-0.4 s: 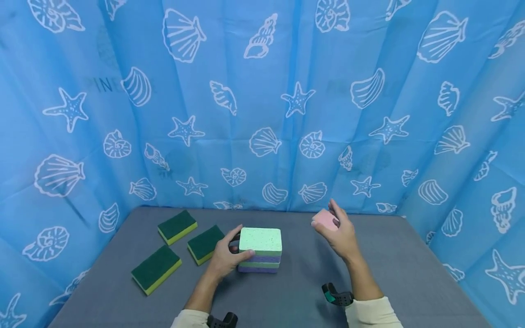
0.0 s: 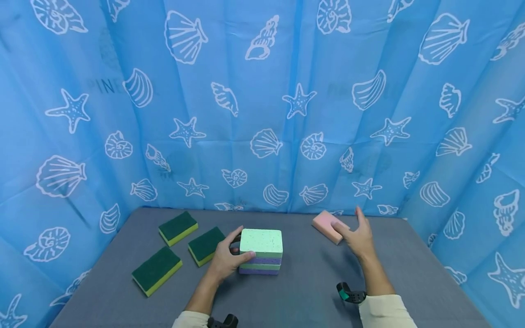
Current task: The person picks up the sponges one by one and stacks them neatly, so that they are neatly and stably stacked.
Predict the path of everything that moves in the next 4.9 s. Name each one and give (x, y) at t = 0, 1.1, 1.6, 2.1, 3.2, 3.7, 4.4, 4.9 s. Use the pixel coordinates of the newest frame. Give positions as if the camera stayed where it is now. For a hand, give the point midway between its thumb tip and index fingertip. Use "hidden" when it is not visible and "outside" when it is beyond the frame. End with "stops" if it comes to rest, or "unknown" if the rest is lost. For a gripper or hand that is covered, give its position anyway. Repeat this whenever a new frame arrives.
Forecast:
pink sponge: (330, 226) (330, 226) (331, 226) (339, 225) (338, 219) (331, 217) (313, 216) (288, 216)
right hand: (352, 214) (348, 230) (346, 231) (354, 231) (356, 223) (350, 222) (332, 220) (307, 219)

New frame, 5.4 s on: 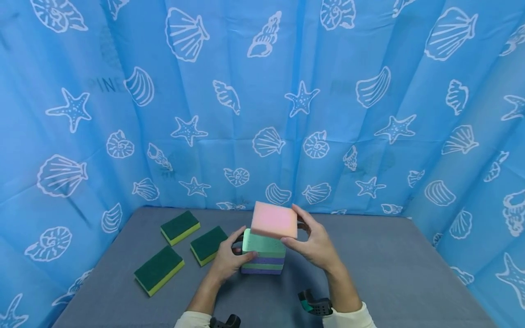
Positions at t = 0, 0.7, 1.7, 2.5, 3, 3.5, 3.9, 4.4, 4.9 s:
pink sponge: (274, 221) (266, 230) (264, 235) stops
left hand: (255, 239) (257, 239) (256, 239) (256, 239) (255, 239) (234, 237) (195, 234) (158, 246) (149, 260)
right hand: (293, 223) (283, 229) (280, 233) (283, 227) (282, 229) stops

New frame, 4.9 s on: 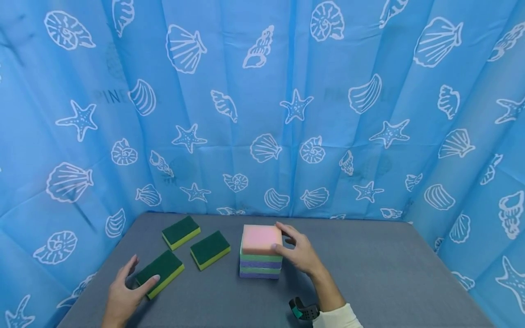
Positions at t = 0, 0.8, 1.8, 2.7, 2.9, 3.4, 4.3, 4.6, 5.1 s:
green and yellow sponge: (160, 274) (160, 273) (159, 264) (190, 239) (197, 237) (214, 228) (244, 223) (252, 223) (257, 226)
left hand: (150, 263) (150, 281) (148, 266) (178, 240) (186, 235) (205, 227) (235, 222) (243, 220) (249, 222)

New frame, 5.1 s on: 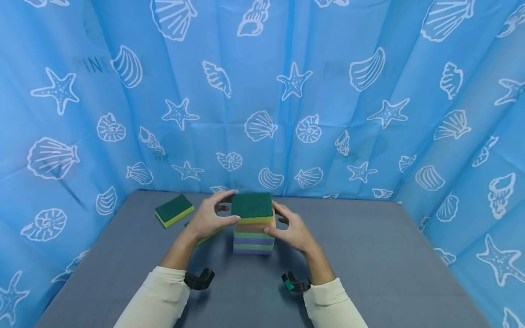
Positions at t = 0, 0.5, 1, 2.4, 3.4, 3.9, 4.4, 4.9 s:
left hand: (244, 204) (245, 205) (246, 205) (247, 206) (241, 202) (212, 192) (182, 197) (180, 208)
right hand: (273, 214) (272, 214) (271, 214) (280, 204) (276, 206) stops

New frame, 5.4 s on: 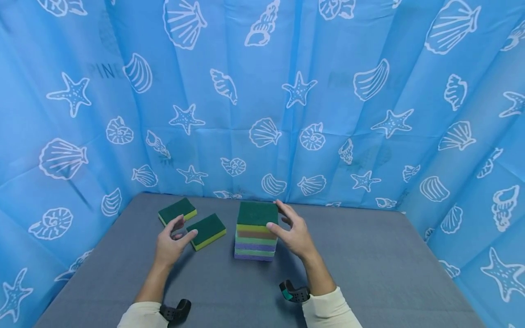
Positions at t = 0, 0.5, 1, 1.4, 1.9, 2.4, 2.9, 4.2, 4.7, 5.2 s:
green and yellow sponge: (207, 231) (207, 231) (206, 230) (203, 223) (207, 209) (221, 201) (240, 198) (259, 206) stops
left hand: (194, 222) (199, 231) (198, 232) (196, 225) (195, 211) (208, 201) (226, 198) (247, 201) stops

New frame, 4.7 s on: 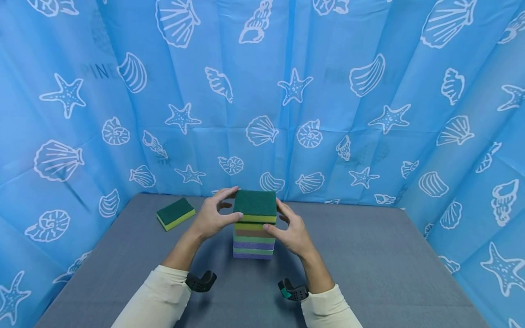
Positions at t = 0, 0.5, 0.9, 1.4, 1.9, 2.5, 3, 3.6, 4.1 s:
left hand: (245, 201) (247, 201) (246, 200) (247, 198) (246, 197) (211, 196) (187, 200) (167, 210) (169, 213)
right hand: (275, 211) (275, 210) (281, 204) (278, 199) stops

